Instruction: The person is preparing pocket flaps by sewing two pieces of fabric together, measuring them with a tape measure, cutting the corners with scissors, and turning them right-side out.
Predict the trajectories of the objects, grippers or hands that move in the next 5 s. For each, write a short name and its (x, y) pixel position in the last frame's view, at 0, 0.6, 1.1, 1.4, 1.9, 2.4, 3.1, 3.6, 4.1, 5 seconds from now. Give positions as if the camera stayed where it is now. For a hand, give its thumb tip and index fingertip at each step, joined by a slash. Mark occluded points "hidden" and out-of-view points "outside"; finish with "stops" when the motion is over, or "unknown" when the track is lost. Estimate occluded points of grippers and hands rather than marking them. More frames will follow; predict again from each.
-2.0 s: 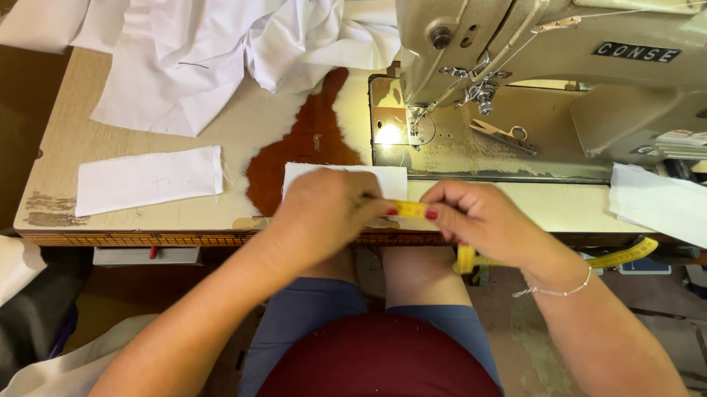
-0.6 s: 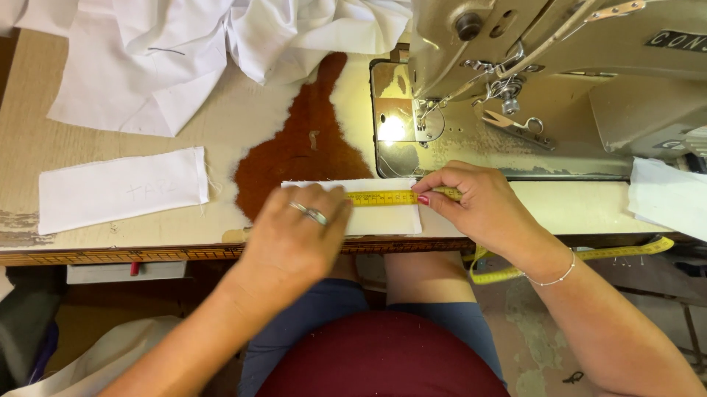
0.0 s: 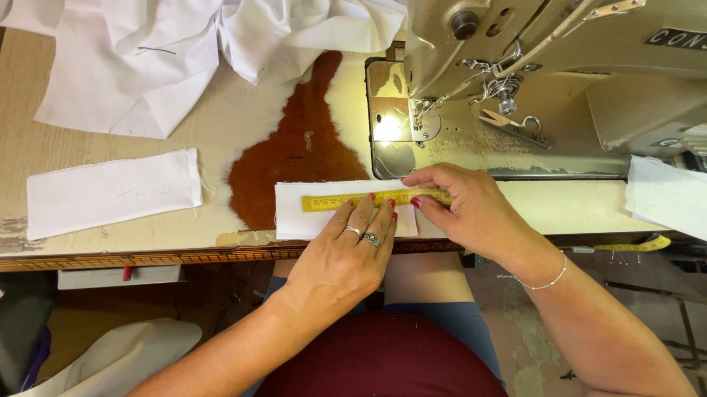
yellow tape measure: (400, 197) (399, 201) (401, 200) (400, 200) (402, 199) (401, 199) (396, 200) (395, 200) (399, 195) (449, 196)
left hand: (377, 238)/(394, 219) (376, 238)/(394, 221) (377, 237)/(394, 221) (374, 238)/(394, 220) (375, 240)/(395, 219) (376, 238)/(394, 218) (410, 287)/(355, 204) (405, 296)/(354, 197) (401, 297)/(357, 193) (393, 292)/(353, 187)
right hand: (422, 202)/(407, 187) (425, 199)/(416, 192) (425, 199)/(423, 192) (424, 198)/(424, 193) (425, 199)/(423, 193) (425, 200)/(420, 193) (421, 200)/(421, 194) (428, 204)/(423, 198) (428, 199)/(431, 190) (657, 196)/(665, 197)

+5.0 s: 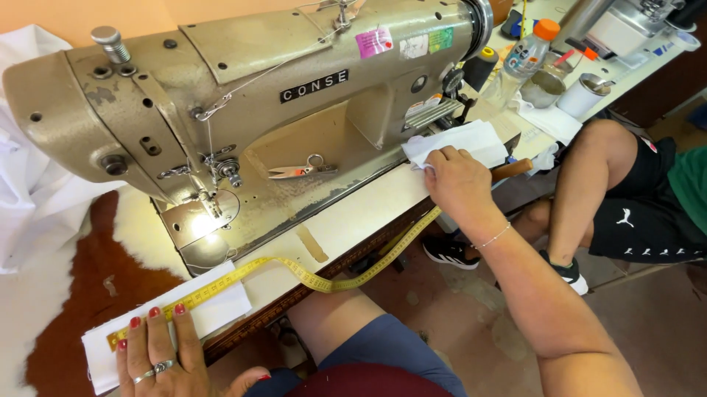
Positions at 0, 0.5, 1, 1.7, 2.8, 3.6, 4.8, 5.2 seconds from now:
yellow tape measure: (276, 261) (277, 263) (238, 272) (253, 292) (259, 291) (208, 278) (360, 271) (309, 306)
white fabric pocket flap: (168, 326) (168, 326) (168, 326) (168, 326) (168, 326) (168, 326) (174, 311) (175, 272)
pink tailor's chalk: hidden hidden (402, 154) hidden hidden (237, 233) (335, 304) (336, 241)
left hand: (271, 375)/(178, 310) (268, 372)/(174, 311) (286, 357)/(179, 301) (278, 352)/(176, 298) (279, 349)/(181, 296) (277, 348)/(176, 296) (261, 390)/(203, 304) (208, 356)/(216, 259)
right hand: (430, 169)/(435, 167) (416, 140)/(432, 143) (393, 162)/(392, 155) (112, 310)/(94, 335) (88, 320)/(92, 335) (250, 257)/(232, 251) (358, 337)/(332, 322) (320, 253)/(314, 268)

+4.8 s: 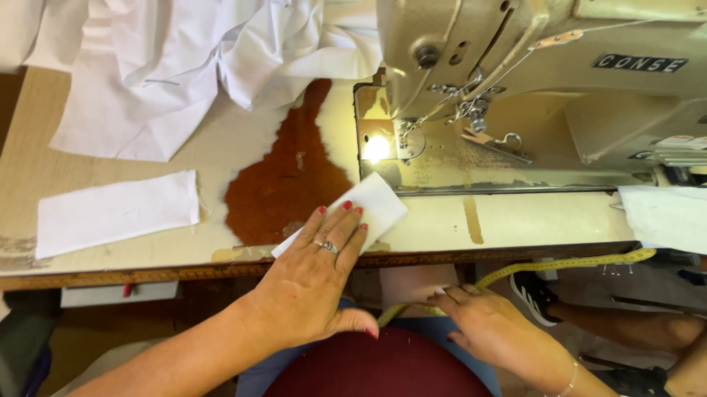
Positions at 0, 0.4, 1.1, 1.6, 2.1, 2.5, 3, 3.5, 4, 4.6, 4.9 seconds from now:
yellow tape measure: (492, 278) (462, 297) stops
white fabric pocket flap: (345, 221) (360, 189) (345, 196) (348, 191) (350, 191) (349, 189) (354, 185) (354, 178) (354, 174) (357, 171) (357, 170)
pink tailor's chalk: (441, 290) (516, 244) hidden hidden hidden hidden hidden hidden hidden hidden hidden
left hand: (379, 331)/(362, 227) (353, 275)/(388, 194) (372, 214)/(379, 203) (363, 208)/(368, 195) (372, 192)/(386, 183) (390, 191)/(385, 190) (362, 200)/(411, 190) (373, 192)/(411, 179) (385, 192)/(403, 190) (398, 193)/(400, 194) (399, 192)/(400, 191)
right hand: (448, 332)/(429, 304) (487, 243)/(477, 254) (413, 194)/(404, 181) (412, 192)/(406, 176) (414, 193)/(406, 173) (415, 193)/(408, 176) (599, 178)/(602, 164) (650, 186)/(681, 164) (474, 198)/(461, 192) (416, 198)/(418, 187) (416, 198)/(418, 185)

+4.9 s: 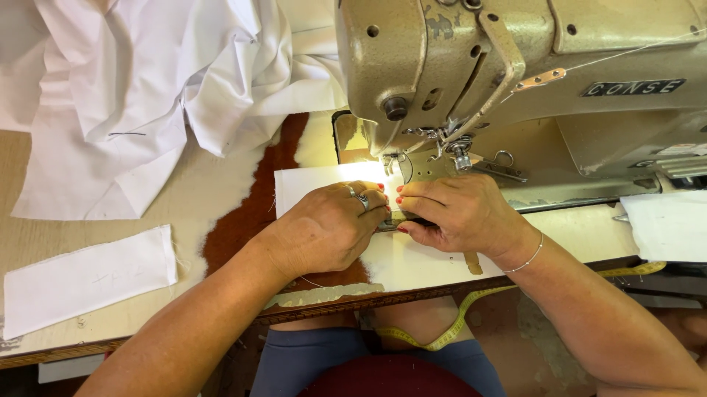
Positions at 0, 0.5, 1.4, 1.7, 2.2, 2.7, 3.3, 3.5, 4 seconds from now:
yellow tape measure: (464, 307) (464, 307) (464, 307) (464, 307) (464, 307) (464, 307) (464, 307) (464, 307) (449, 337)
white fabric pocket flap: (340, 191) (336, 183) (300, 155) (302, 147) (308, 125) (327, 120) (251, 179) (101, 151) (48, 239)
left hand: (382, 218)/(384, 214) (384, 228)/(381, 201) (368, 227)/(365, 154) (365, 204)/(369, 123) (357, 153)/(345, 102) (349, 136)/(352, 114) (322, 152)/(323, 139) (224, 105)/(229, 79) (197, 310)/(160, 276)
right hand: (401, 221)/(403, 205) (399, 213)/(399, 193) (509, 155)/(511, 156) (520, 147)/(516, 138) (496, 187)/(489, 170) (427, 124)/(439, 121) (452, 129)/(467, 140) (442, 182)/(430, 156) (451, 340)/(446, 336)

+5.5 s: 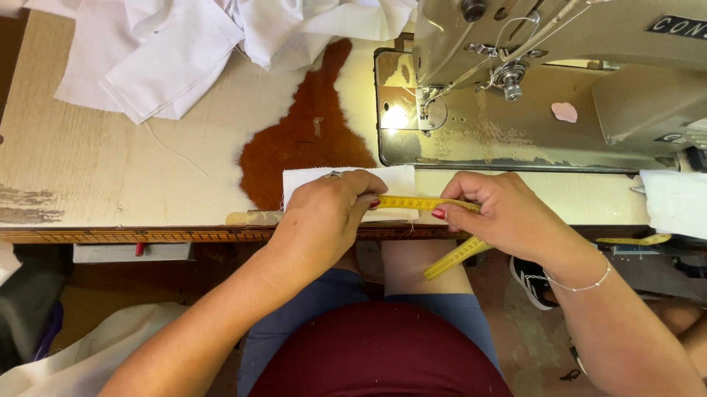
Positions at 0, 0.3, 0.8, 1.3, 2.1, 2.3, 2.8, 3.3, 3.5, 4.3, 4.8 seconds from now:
yellow tape measure: (422, 203) (436, 196) (404, 197) (406, 201) stops
white fabric pocket flap: (349, 190) (349, 190) (344, 203) (346, 198) stops
left hand: (369, 194)/(380, 188) (367, 196)/(369, 204) (375, 231)/(378, 224) (376, 230)/(383, 220) (378, 236)/(389, 222) (377, 235)/(389, 222) (380, 235)/(390, 222) (380, 234)/(391, 223) (381, 234)/(391, 223) (403, 264)/(383, 218) (400, 272)/(381, 218)
right hand: (447, 211)/(448, 216) (472, 200)/(455, 188) (426, 198)/(417, 193) (416, 203)/(409, 194) (433, 206)/(421, 199) stops

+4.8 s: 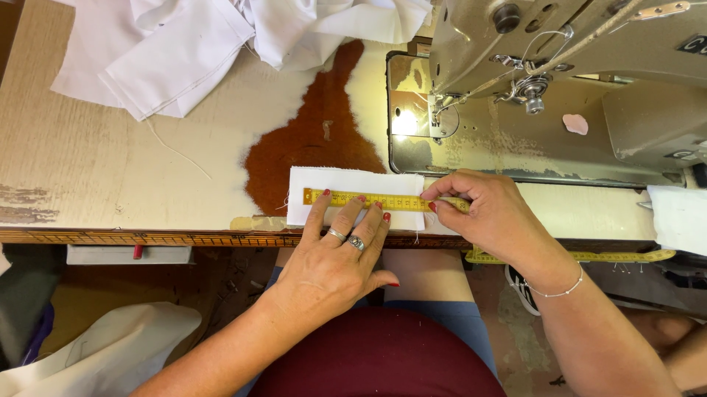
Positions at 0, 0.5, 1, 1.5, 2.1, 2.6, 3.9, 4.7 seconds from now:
yellow tape measure: (411, 204) (411, 204) (449, 204) (445, 198) (440, 200) (464, 239) (466, 240) (431, 203)
pink tailor's chalk: (574, 124) (574, 124) (574, 124) (573, 117) (422, 174) hidden hidden (477, 192)
left hand: (403, 275)/(385, 219) (401, 276)/(385, 219) (399, 284)/(384, 216) (400, 282)/(387, 211) (398, 281)/(387, 215) (395, 281)/(386, 211) (396, 281)/(388, 211) (388, 275)/(379, 206)
right hand: (439, 206)/(427, 201) (440, 207)/(425, 202) (482, 171)/(475, 166) (581, 138)/(578, 103) (443, 177)/(430, 156) (307, 168)/(300, 185) (303, 165)/(303, 177) (481, 213)/(466, 204)

